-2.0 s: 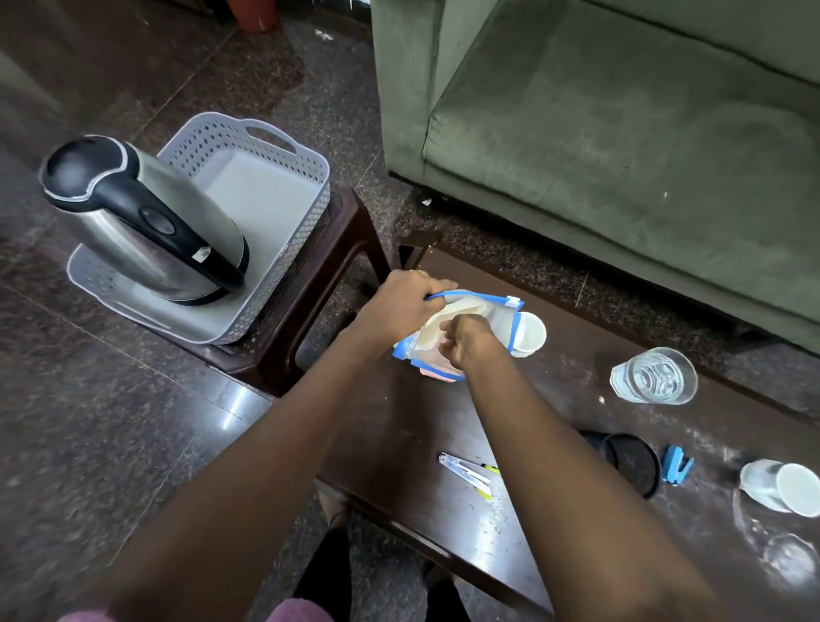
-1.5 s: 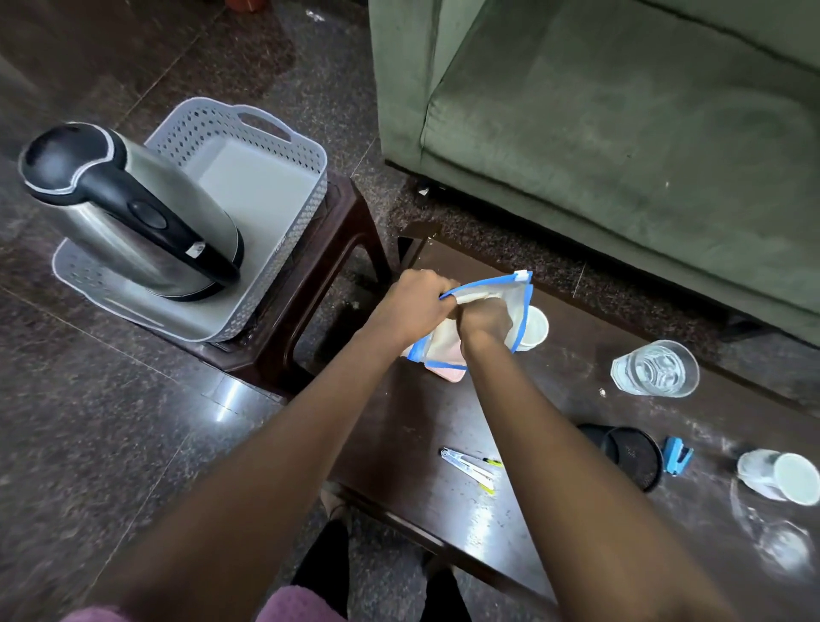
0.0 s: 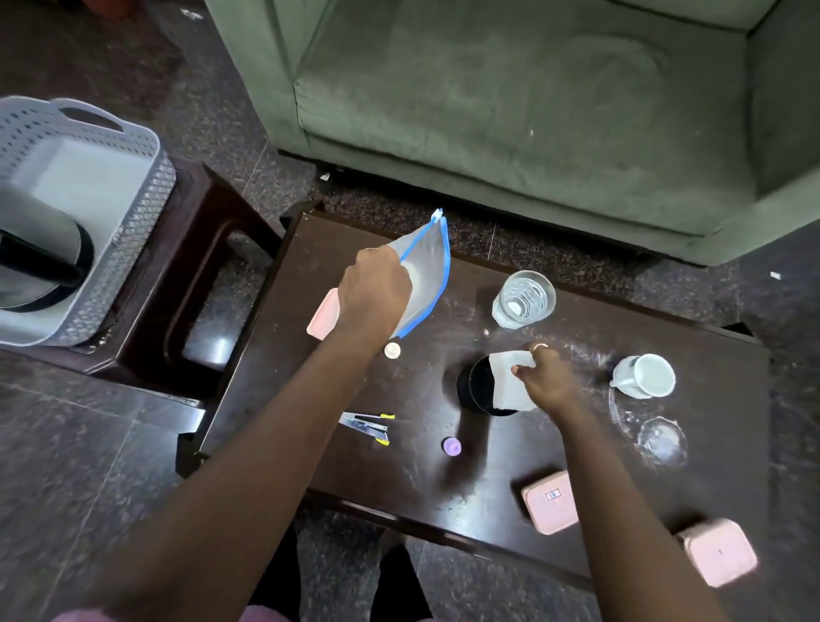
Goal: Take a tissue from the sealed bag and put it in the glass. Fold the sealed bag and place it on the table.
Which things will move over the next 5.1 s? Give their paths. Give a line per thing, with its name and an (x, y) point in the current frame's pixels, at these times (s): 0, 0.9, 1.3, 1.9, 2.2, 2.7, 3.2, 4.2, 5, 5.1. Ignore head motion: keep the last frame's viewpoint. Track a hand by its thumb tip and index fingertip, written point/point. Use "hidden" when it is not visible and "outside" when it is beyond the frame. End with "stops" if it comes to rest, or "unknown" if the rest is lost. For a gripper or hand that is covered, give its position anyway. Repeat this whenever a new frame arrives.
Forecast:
translucent zip bag with blue seal: (418, 273) (410, 270) (406, 270) (376, 250) (339, 233) (321, 253) (368, 239) (338, 186) (356, 260) (358, 268)
white tissue: (510, 380) (493, 382) stops
left hand: (386, 264)/(383, 269) (381, 261)/(378, 276) (377, 263)/(374, 279) (344, 236)/(348, 237) (317, 215)/(324, 215) (340, 190)/(342, 174) (347, 189)/(354, 198) (371, 290)/(364, 284) (300, 204)/(331, 235) (293, 210)/(312, 238)
right hand: (518, 367)/(523, 359) (517, 378)/(515, 368) (516, 380)/(514, 371) (442, 282)/(455, 280) (377, 220)/(377, 166) (352, 194)/(344, 180) (416, 194)/(409, 183) (345, 162)/(353, 174) (419, 252)/(420, 214) (419, 255)/(417, 224)

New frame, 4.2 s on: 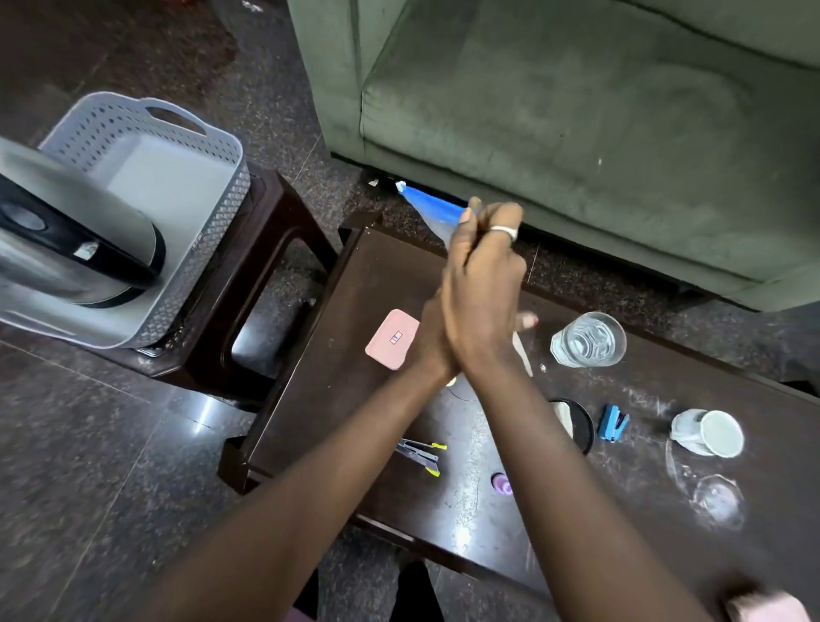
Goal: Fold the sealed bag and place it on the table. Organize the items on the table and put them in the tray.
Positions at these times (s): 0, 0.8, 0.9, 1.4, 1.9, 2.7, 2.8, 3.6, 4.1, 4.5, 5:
translucent zip bag with blue seal: (442, 224) (442, 295) (442, 303) (426, 267) (371, 241) (390, 266) (388, 275) (396, 282) stops
white tissue: (562, 418) (562, 418) (562, 418) (562, 418) (562, 418) (562, 418) (562, 418) (562, 418) (562, 418) (612, 403) (680, 383)
black mesh holder: (573, 427) (573, 427) (573, 427) (573, 427) (573, 427) (573, 427) (573, 427) (573, 427) (573, 427) (566, 423) (697, 387)
left hand: (454, 327)/(443, 318) (397, 236)/(419, 267) (386, 240)/(399, 269) (361, 235)/(362, 227) (303, 220)/(298, 226) (378, 292)/(378, 258) (375, 303)/(378, 269) (399, 329)/(401, 304) (460, 393)/(471, 361) (517, 419)/(539, 387) (608, 380)/(592, 312)
right hand: (470, 209)/(471, 219) (506, 292)/(514, 255) (505, 295)/(509, 264) (491, 225)/(491, 237) (417, 258)/(426, 215) (411, 292)/(412, 263) (416, 303)/(414, 274) (409, 345)/(413, 319) (477, 406)/(478, 386) (539, 435)/(567, 389) (640, 400)/(700, 352)

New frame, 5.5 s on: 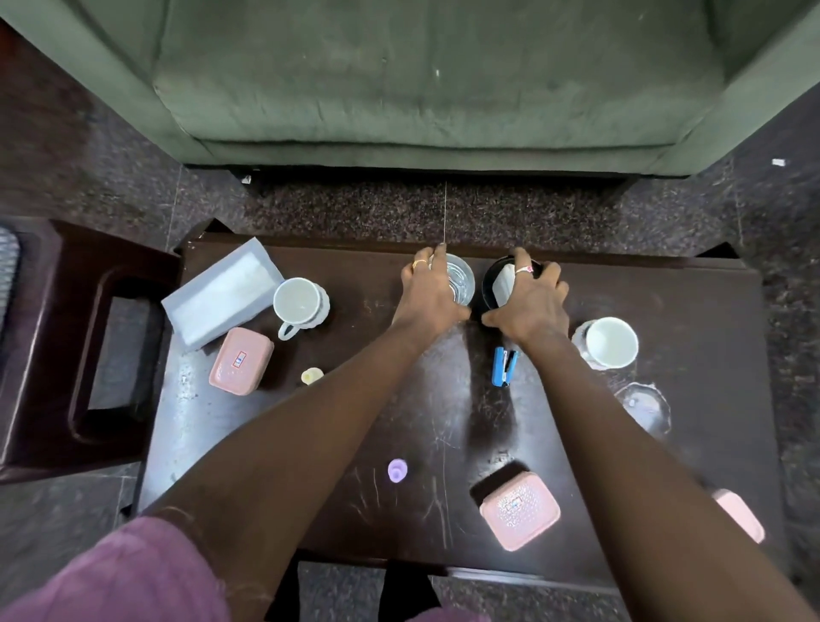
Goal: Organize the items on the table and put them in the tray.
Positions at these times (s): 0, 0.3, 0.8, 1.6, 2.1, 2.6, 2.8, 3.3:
clear drinking glass: (454, 281) (448, 275) (446, 274) (435, 282) stops
small pink lidded box: (241, 360) (241, 360) (241, 360) (241, 360) (241, 360) (243, 355) (245, 356) outside
small pink lidded box: (519, 510) (519, 510) (519, 510) (519, 510) (537, 500) (447, 431) (360, 399) (7, 294)
left hand: (467, 309)/(437, 241) (464, 300)/(427, 236) (465, 301)/(423, 237) (465, 346)/(435, 287) (438, 418)/(423, 375) (262, 377)/(221, 337) (262, 377)/(219, 337) outside
right hand: (481, 317)/(518, 249) (476, 315)/(515, 250) (472, 311)/(513, 248) (467, 358)/(510, 311) (478, 465)/(546, 465) (407, 438)/(454, 405) (336, 418)/(362, 366) (44, 331)/(32, 247)

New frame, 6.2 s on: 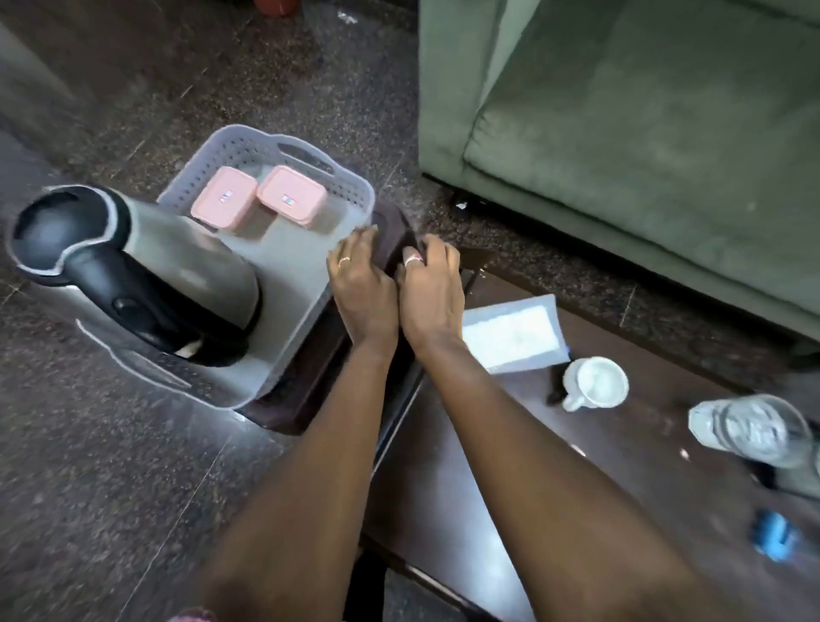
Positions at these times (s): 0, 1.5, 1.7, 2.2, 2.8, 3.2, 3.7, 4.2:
white mug: (596, 383) (596, 383) (596, 383) (596, 379) (535, 310) (279, 206) (284, 233) (266, 212)
white mug: hidden outside outside outside (579, 385) (354, 190) (321, 220) (329, 207)
left hand: (363, 268)/(363, 230) outside (746, 514)/(766, 500) (619, 402)/(577, 356) (560, 337)/(520, 285) (305, 221)/(241, 185) (290, 245)/(259, 224) (269, 222)/(235, 201)
right hand: (417, 259)/(416, 243) outside outside (785, 564)/outside (550, 401)/(583, 353) (329, 219)/(358, 145) (302, 239)/(325, 202) (313, 224)/(337, 189)

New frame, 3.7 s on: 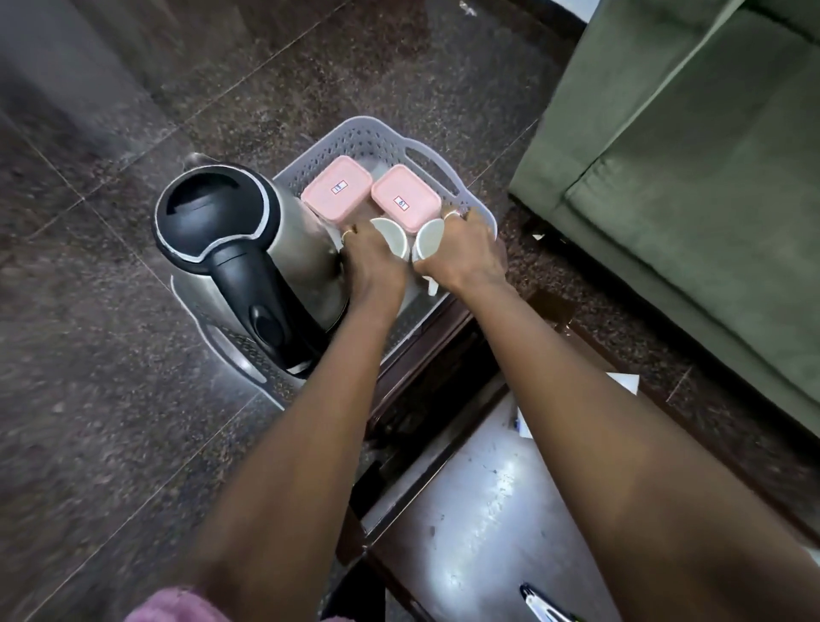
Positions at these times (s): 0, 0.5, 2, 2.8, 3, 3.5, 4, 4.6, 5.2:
small pink lidded box: outside outside outside outside (710, 617) (502, 333) (383, 281) (390, 281) (390, 281)
white mug: (387, 241) (372, 213) hidden hidden (366, 217) stops
white mug: (433, 242) (441, 228) hidden hidden (451, 234) stops
left hand: (394, 258)/(368, 228) (378, 228)/(349, 197) outside outside (744, 621)/(734, 597) (460, 326)/(453, 315) (373, 307)/(378, 297) (413, 325)/(403, 294) (610, 621)/(598, 568)
right hand: (412, 259)/(442, 224) (421, 242)/(455, 212) outside outside outside (534, 350)/(560, 312) (424, 257)/(408, 246) (479, 316)/(473, 291) outside/(656, 619)

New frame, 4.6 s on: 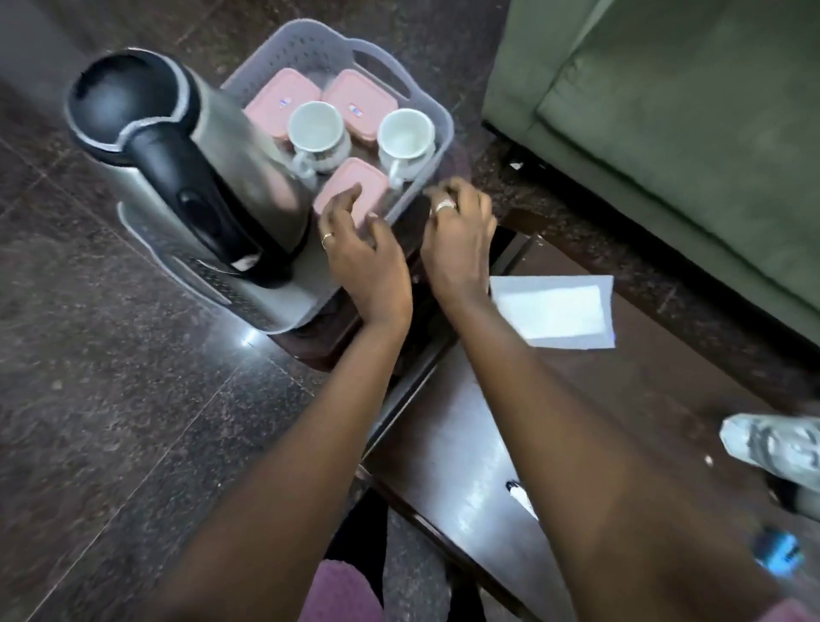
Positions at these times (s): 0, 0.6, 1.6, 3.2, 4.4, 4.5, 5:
small blue stapler: (778, 551) (778, 551) (697, 506) (354, 252) hidden hidden (348, 247)
small metal tongs with yellow tips: (521, 498) (521, 498) (550, 500) (292, 302) (334, 277) stops
tiny cream bottle: (596, 441) (596, 441) (596, 441) hidden (601, 443) (599, 442) (533, 343)
tiny purple bottle: (634, 582) (634, 582) (634, 582) hidden (627, 575) (624, 567) (543, 380)
left hand: (367, 224)/(355, 194) (590, 500)/(579, 458) (563, 519)/(564, 477) (318, 248)/(320, 230) (605, 453)/(606, 431) (600, 451)/(601, 434) (548, 350)/(533, 340)
right hand: (438, 215)/(431, 193) (636, 512)/(637, 499) (700, 527)/(689, 508) (360, 241)/(365, 225) (634, 583)/(621, 557) (632, 570)/(620, 555) (555, 395)/(543, 378)

